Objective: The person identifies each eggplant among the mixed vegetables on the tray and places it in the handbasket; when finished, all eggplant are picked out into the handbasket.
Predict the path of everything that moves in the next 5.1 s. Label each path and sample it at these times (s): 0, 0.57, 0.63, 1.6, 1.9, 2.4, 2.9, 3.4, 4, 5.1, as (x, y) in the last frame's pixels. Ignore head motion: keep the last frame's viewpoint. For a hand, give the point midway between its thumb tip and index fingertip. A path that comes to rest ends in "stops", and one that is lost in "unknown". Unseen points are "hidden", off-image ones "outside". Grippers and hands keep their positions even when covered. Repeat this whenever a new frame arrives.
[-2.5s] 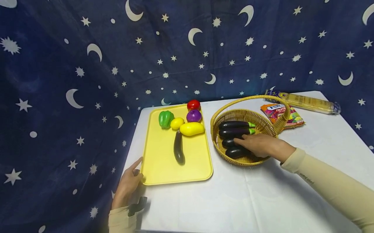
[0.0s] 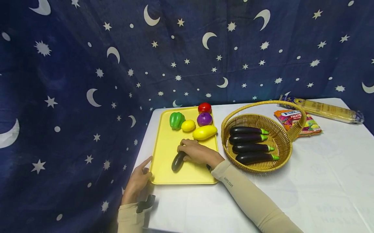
dark purple eggplant: (180, 159) (179, 159) (179, 160) (191, 154) (204, 158) (248, 154) (251, 140) (242, 134) (239, 128) (241, 128)
right hand: (182, 157) (181, 159) (180, 159) (192, 154) (206, 158) (244, 155) (254, 140) (246, 130) (242, 127) (243, 126)

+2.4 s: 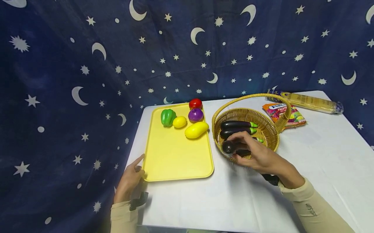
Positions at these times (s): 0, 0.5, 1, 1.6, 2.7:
dark purple eggplant: (238, 147) (240, 134) (232, 128) (229, 123) (232, 122)
right hand: (235, 149) (243, 133) (236, 124) (232, 122) (233, 121)

